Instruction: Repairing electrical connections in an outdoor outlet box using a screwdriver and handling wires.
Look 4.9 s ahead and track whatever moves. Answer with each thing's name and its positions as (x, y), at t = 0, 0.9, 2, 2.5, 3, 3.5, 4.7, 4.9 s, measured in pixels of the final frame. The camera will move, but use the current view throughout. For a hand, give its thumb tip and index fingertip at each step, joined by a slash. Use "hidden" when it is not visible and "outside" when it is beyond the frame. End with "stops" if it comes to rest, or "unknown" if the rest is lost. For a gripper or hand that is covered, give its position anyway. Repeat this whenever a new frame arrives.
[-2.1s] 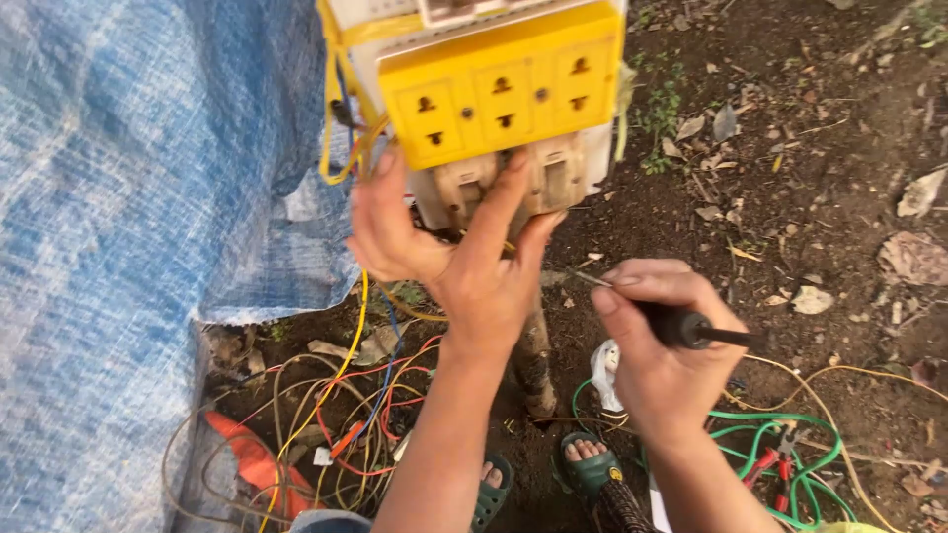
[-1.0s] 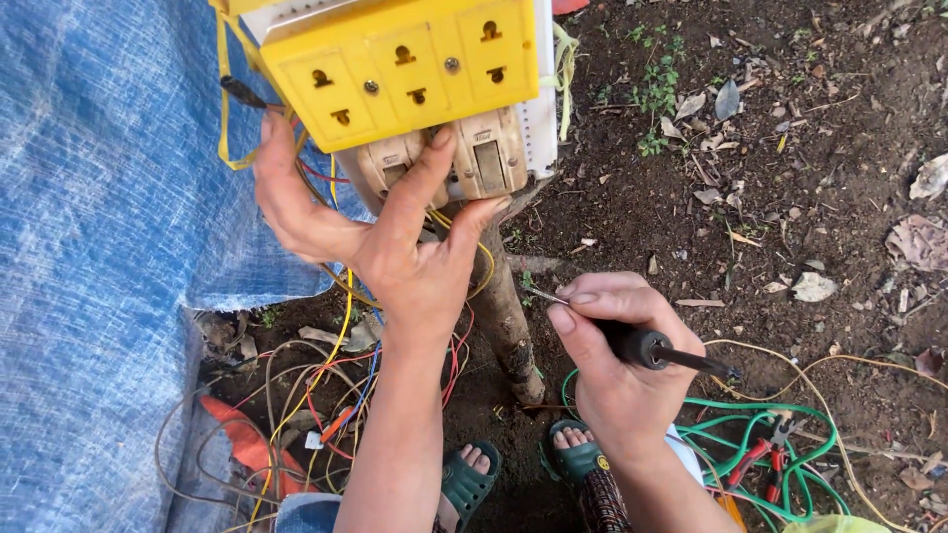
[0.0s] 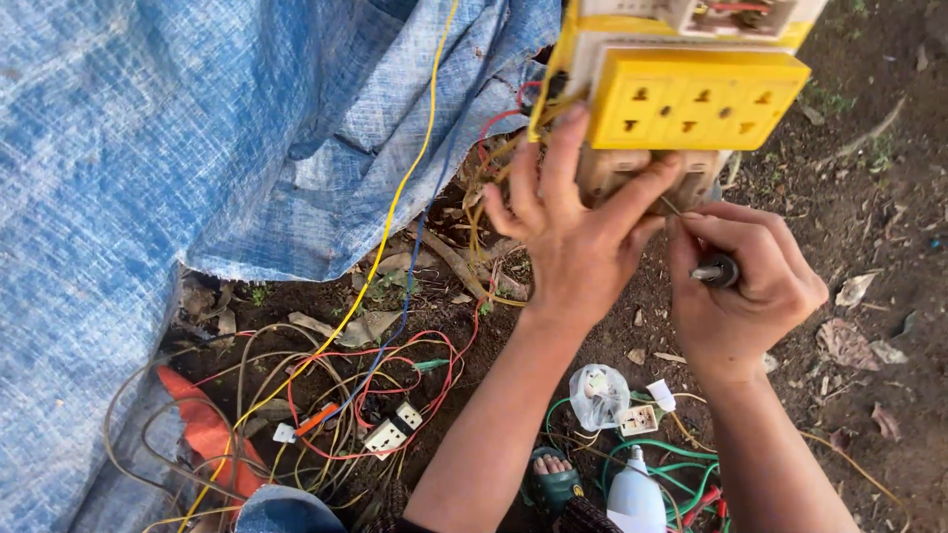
black-handled screwdriver: (715, 271) (678, 240) (738, 251) (733, 274) (738, 257) (725, 247) stops
left hand: (665, 192)/(667, 155) (636, 180)/(662, 157) (648, 214)/(661, 171) (648, 204)/(660, 169) (653, 190)/(660, 161) (672, 190)/(656, 170) stops
right hand: (680, 212)/(690, 222) (671, 206)/(668, 203) (692, 282)/(725, 230) (723, 294)/(744, 244) (726, 278)/(751, 230) (752, 245)/(747, 227) (715, 273)/(765, 238) (742, 290)/(778, 254)

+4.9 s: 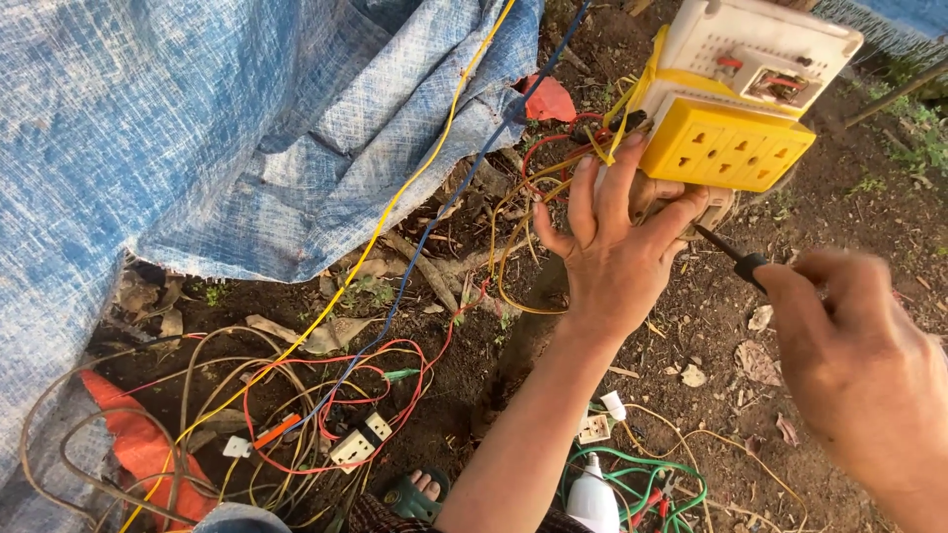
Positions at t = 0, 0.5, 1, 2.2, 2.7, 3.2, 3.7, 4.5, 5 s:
black-handled screwdriver: (749, 268) (752, 268) (760, 263) (758, 268) (751, 265) (754, 273) (748, 273) (752, 280) (712, 250)
left hand: (697, 210)/(696, 201) (684, 214)/(700, 190) (691, 214)/(697, 196) (694, 217)/(694, 199) (687, 226)/(696, 195) (692, 222)/(692, 195) (686, 213)/(692, 202) (672, 232)/(698, 194) (673, 221)/(700, 197)
right hand: (757, 302)/(787, 274) (761, 301)/(783, 267) (771, 294)/(798, 267) (760, 292)/(770, 258) (758, 293)/(783, 269) (754, 303)/(753, 261) (748, 302)/(740, 272) (706, 249)/(725, 239) (711, 239)/(704, 217)

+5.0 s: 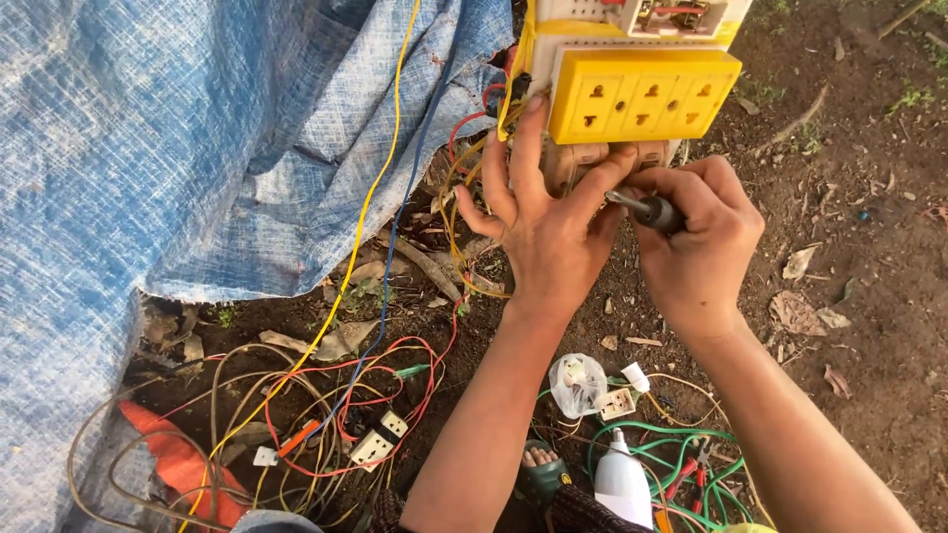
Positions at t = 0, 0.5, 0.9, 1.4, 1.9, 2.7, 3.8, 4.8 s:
black-handled screwdriver: (653, 212) (676, 185) (726, 231) (698, 244) (689, 235) (684, 234) stops
left hand: (611, 187)/(626, 157) (621, 208)/(630, 157) (627, 215)/(627, 163) (617, 189)/(628, 162) (620, 187)/(625, 157) (626, 169)/(629, 154) (629, 173)/(632, 155) (620, 170)/(628, 155)
right hand: (653, 200)/(638, 177) (628, 194)/(650, 180) (714, 258)/(727, 212) (706, 266)/(717, 224) (698, 251)/(714, 224) (677, 258)/(724, 245) (679, 253)/(705, 239) (684, 260)/(714, 226)

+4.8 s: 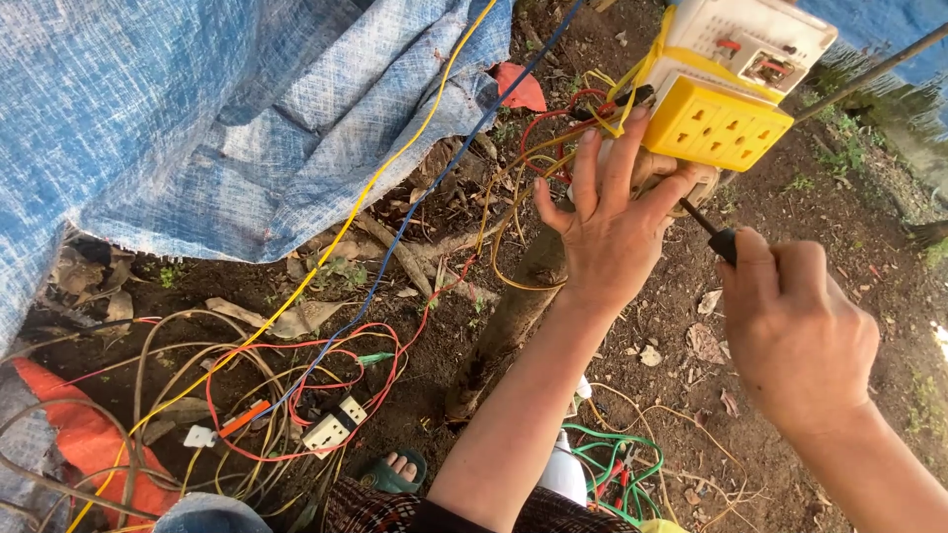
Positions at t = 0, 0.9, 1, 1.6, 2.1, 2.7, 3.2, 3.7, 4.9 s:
right hand: (721, 266)/(752, 241) (742, 245)/(754, 269) (724, 266)/(725, 251) (728, 283)/(737, 248) (729, 266)/(741, 233) (727, 267)/(733, 232) (754, 245)/(743, 233) (740, 241)/(737, 247) (727, 256)/(733, 219)

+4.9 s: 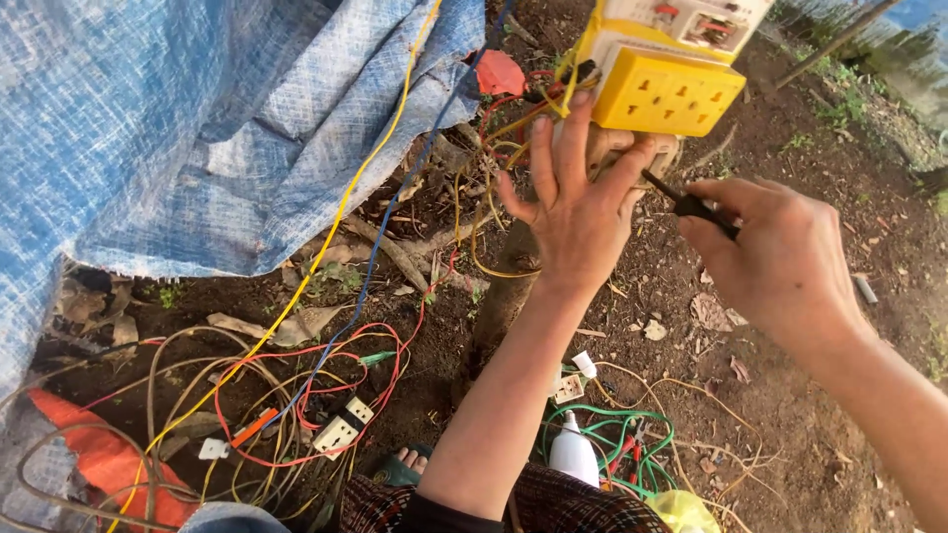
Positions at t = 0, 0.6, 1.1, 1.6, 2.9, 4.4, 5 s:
right hand: (688, 223)/(692, 186) (685, 224)/(694, 209) (689, 200)/(703, 198) (708, 210)/(700, 225) (712, 238)/(724, 211) (678, 229)/(702, 226) (692, 219)/(687, 196)

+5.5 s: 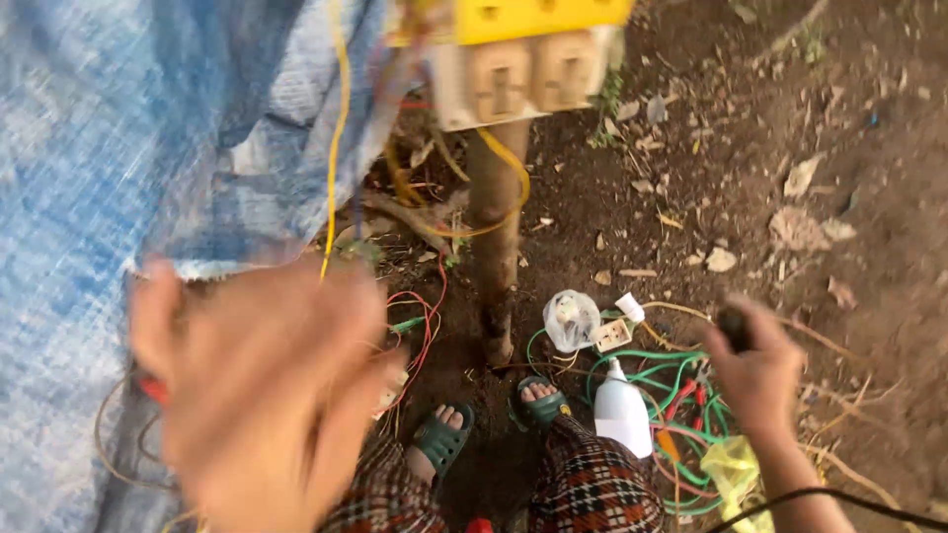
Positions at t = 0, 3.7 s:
left hand: (389, 352)/(376, 300) (463, 405)/(468, 414)
right hand: (704, 332)/(722, 302) (568, 326)/(566, 326)

